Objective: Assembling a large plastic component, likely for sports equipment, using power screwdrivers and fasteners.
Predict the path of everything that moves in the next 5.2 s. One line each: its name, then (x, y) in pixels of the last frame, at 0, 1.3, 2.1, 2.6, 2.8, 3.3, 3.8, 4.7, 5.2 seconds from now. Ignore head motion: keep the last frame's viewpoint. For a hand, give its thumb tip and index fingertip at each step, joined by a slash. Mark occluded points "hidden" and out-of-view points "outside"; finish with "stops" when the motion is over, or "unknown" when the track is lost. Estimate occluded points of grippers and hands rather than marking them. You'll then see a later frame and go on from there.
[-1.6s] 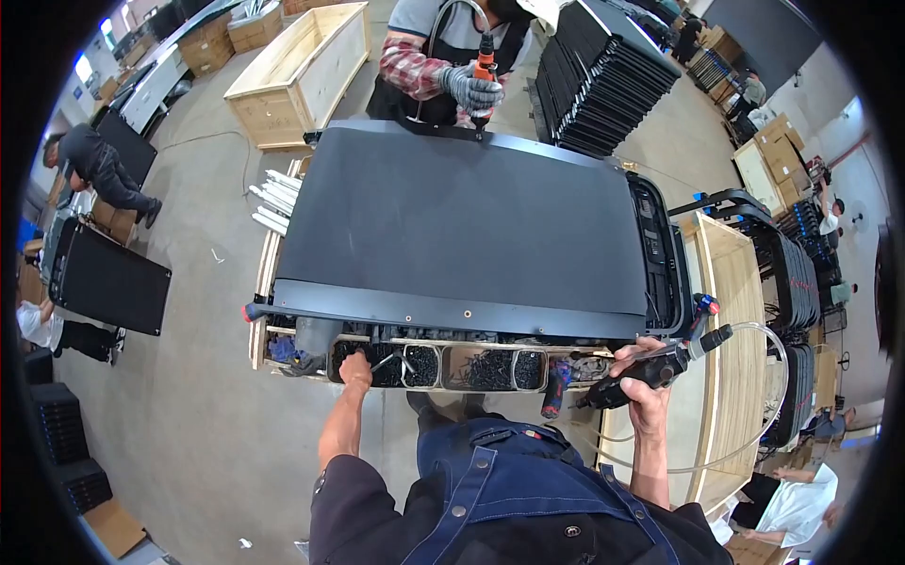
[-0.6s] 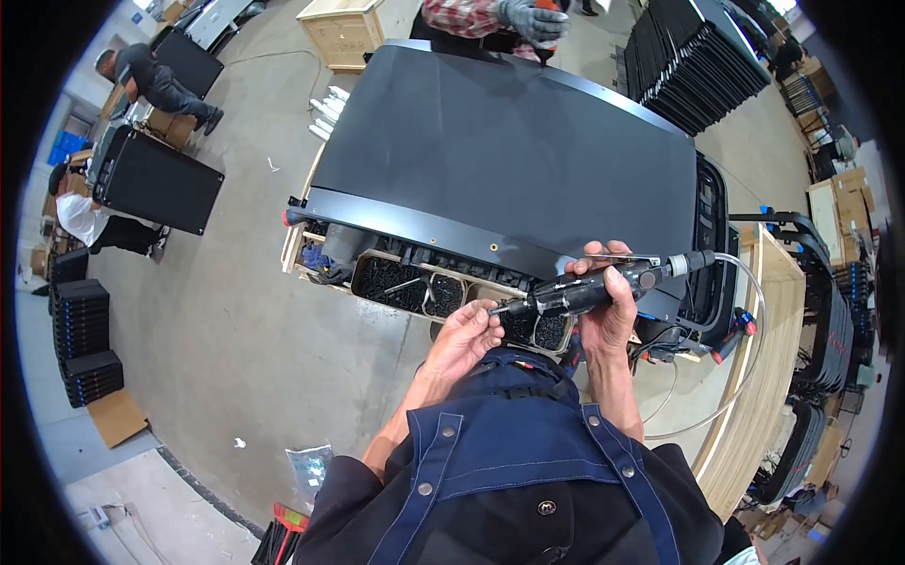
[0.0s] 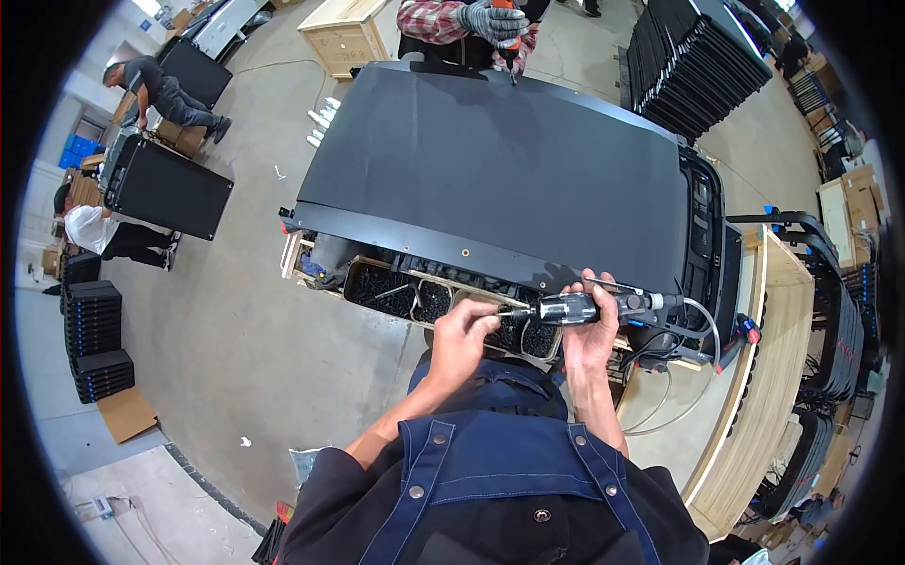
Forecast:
black pneumatic screwdriver: (587, 307) (455, 188) (462, 225) (472, 204) (483, 214) (481, 208) (485, 205) (492, 205) (477, 234)
large black treadmill deck: (495, 184) (495, 184) (495, 184) (495, 184) (495, 184) (482, 171) (474, 171) (481, 169) (464, 175)
black bolt: (502, 314) (441, 249) (434, 256) (439, 262) (442, 261) (442, 261) (446, 260) (457, 256) (436, 260)
left hand: (496, 319)/(492, 311) (532, 283)/(532, 288) (543, 270)/(536, 257) (527, 282)/(534, 275) (432, 264)/(456, 254) (411, 249)/(430, 235) (415, 252)/(435, 240) (535, 274)/(553, 255) (552, 268)/(539, 251)
right hand: (599, 289)/(604, 272) (450, 207)/(448, 181) (452, 254)/(453, 225) (465, 203)/(481, 168) (472, 210)/(494, 172) (471, 200)/(493, 165) (475, 197)/(493, 159) (481, 182)/(500, 146) (469, 232)/(489, 198)

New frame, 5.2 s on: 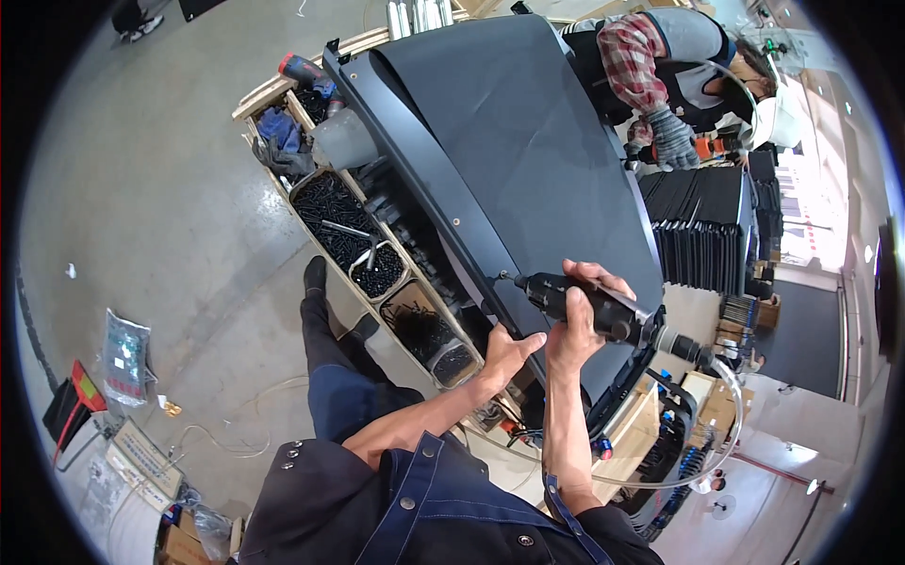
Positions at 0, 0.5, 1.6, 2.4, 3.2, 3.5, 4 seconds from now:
black pneumatic screwdriver: (601, 311) (607, 244) (586, 303) stops
silver metal wrench: (366, 256) (366, 256) (366, 256) (366, 256) (327, 343) (373, 390) (427, 410)
small nut: hidden hidden hidden hidden (419, 308) (451, 352) (486, 383)
left hand: (543, 334)/(535, 308) (535, 336)/(534, 325) (361, 129)/(388, 148) (353, 247)/(359, 233) (389, 301)/(385, 316) (436, 348)/(431, 347) (473, 382)/(463, 368)
right hand: (573, 289)/(610, 276) (530, 256)/(550, 220) (524, 289)/(572, 258) (368, 294)/(371, 286) (430, 319)/(424, 309) (455, 362)/(460, 351) (502, 383)/(489, 377)

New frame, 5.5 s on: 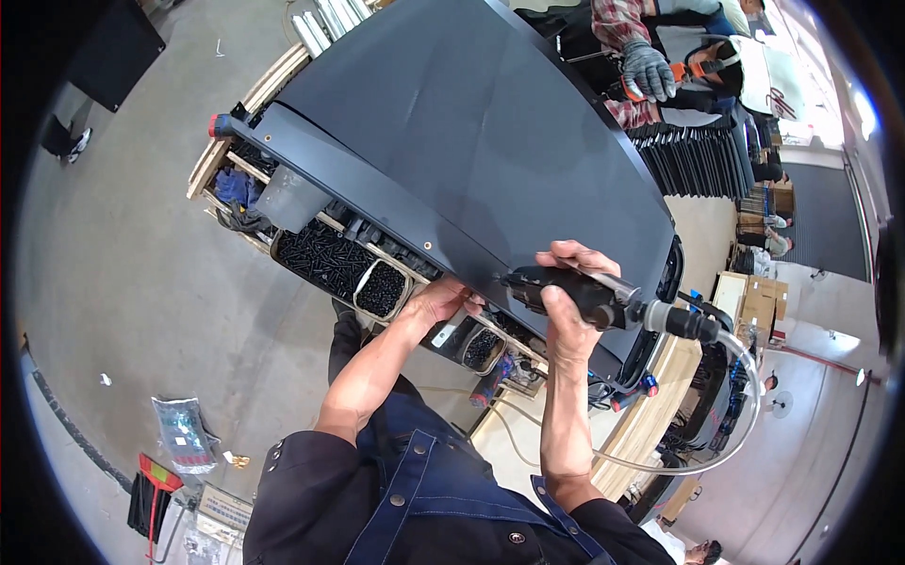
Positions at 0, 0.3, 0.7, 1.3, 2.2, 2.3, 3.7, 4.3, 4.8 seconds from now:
black pneumatic screwdriver: (587, 297) (589, 285) (578, 288) (582, 291) (621, 292) (633, 301) (578, 404) (584, 400) (584, 400)
orange pneumatic screwdriver: hidden hidden hidden hidden hidden hidden (540, 384) (543, 387) (559, 424)
silver metal wrench: (448, 329) (453, 328) (451, 318) (454, 318) hidden hidden hidden (355, 267) (355, 267)
left hand: (486, 276)/(483, 280) (484, 272)/(481, 276) (483, 268)/(477, 269) (484, 272)/(478, 271) (382, 258)/(382, 250) (401, 262)/(404, 258) (341, 383)/(340, 384) (417, 379)/(409, 380) (418, 311)/(407, 299)
right hand: (542, 292)/(584, 252) (556, 287)/(588, 242) (550, 291)/(584, 248) (541, 299)/(571, 261) (587, 277)/(623, 250) (615, 285)/(644, 261) (565, 399)/(570, 400) (535, 382)/(545, 381) (559, 425)/(563, 423)

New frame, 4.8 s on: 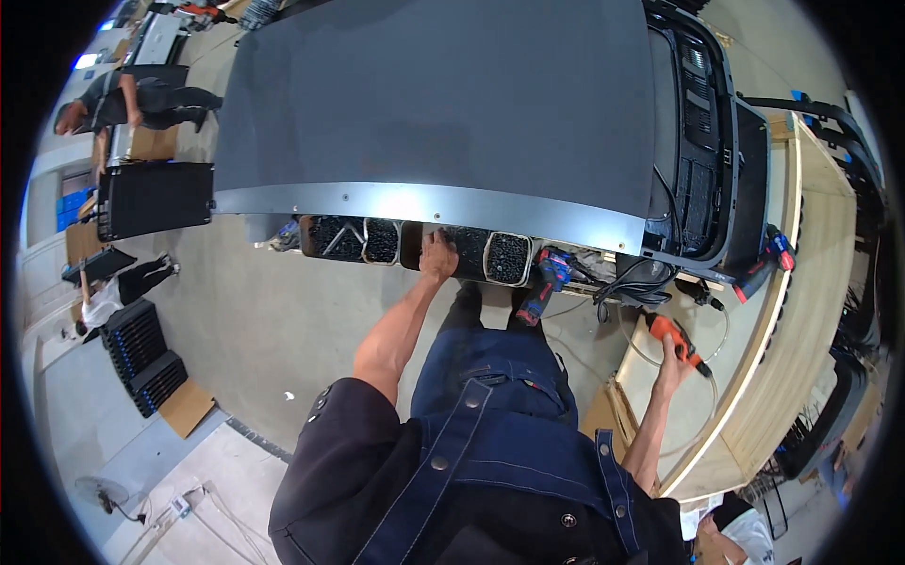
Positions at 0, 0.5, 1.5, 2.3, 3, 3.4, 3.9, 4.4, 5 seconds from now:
orange pneumatic screwdriver: (670, 338) (652, 381) (600, 402) (540, 367) (605, 345) (681, 336) (719, 287) (686, 245) (694, 239)
handful of black screws: hidden (464, 246) (461, 249) (455, 249) (479, 298) (551, 288) (614, 248) (556, 294) (562, 300)
left hand: (455, 243)/(445, 235) (469, 249)/(467, 235) (457, 242)/(466, 240) (451, 243)/(465, 240) (480, 299)/(494, 293) (557, 294)/(564, 286) (623, 247)/(628, 238) (557, 274)/(572, 295) (563, 284)/(576, 300)
right hand: (667, 339)/(678, 335) (687, 397)/(672, 362) (628, 407)/(644, 366) (532, 362)/(573, 318) (608, 339)/(632, 299) (691, 325)/(701, 297) (669, 269)/(700, 236) (632, 254)/(650, 220) (636, 248)/(652, 222)

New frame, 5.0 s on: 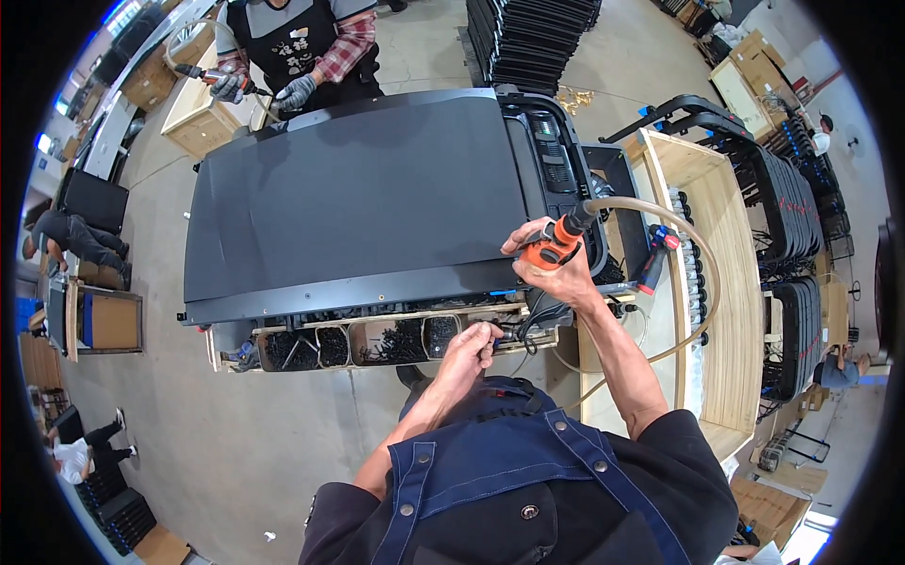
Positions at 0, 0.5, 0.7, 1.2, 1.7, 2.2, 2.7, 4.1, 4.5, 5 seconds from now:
orange pneumatic screwdriver: (554, 243) (562, 265) (550, 291) (482, 305) (357, 286) (375, 273) (373, 266) (223, 291) (231, 292) (221, 287)
handful of black screws: (488, 336) (463, 332) (456, 333) (421, 327) (410, 333) (392, 347) (360, 334) (297, 345) (281, 352) (263, 351)
left hand: (484, 324)/(499, 333) (457, 325)/(469, 321) (445, 327)/(459, 324) (409, 313)/(424, 313) (401, 310)/(412, 319) (388, 333)/(407, 333) (351, 327)/(365, 328) (288, 340)/(307, 333) (276, 347)/(291, 343) (261, 348)/(267, 343)
right hand: (518, 266)/(520, 244) (532, 273)/(535, 238) (536, 293)/(539, 256) (452, 304)/(470, 270) (340, 299)/(330, 276) (355, 290)/(349, 266) (353, 282)/(355, 240) (223, 311)/(209, 292) (230, 311)/(218, 293) (217, 313)/(207, 290)

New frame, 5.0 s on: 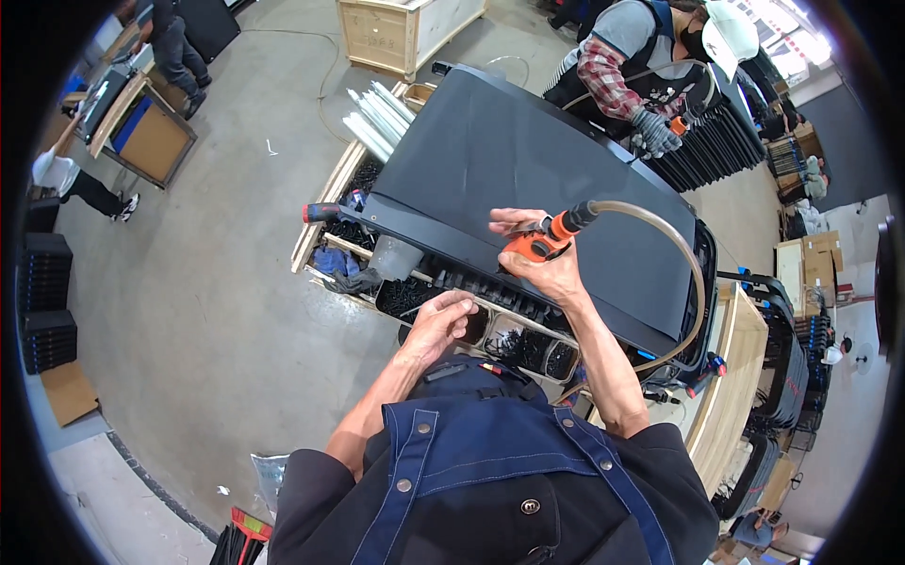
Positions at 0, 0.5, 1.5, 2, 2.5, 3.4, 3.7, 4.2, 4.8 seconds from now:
orange pneumatic screwdriver: (543, 240) (567, 265) (444, 192) (401, 167) (400, 182) (611, 440) (641, 427) (620, 384) (675, 404)
handful of black screws: (464, 305) (463, 301) (394, 231) (405, 268) (405, 271) (497, 346) hidden hidden hidden
left hand: (468, 303)/(471, 299) (452, 298)/(463, 296) (386, 218)/(392, 229) (402, 245)/(420, 264) (404, 249)/(421, 275) (499, 335)/(498, 341) (481, 331)/(482, 337) (476, 361)/(474, 364) (496, 375)/(492, 373)
right hand: (506, 256)/(509, 225) (563, 264)/(565, 232) (383, 183)/(403, 154) (345, 184)/(344, 156) (345, 197)/(346, 170) (624, 428)/(624, 435) (640, 414)/(642, 420) (622, 383)/(626, 381) (702, 455)/(695, 450)

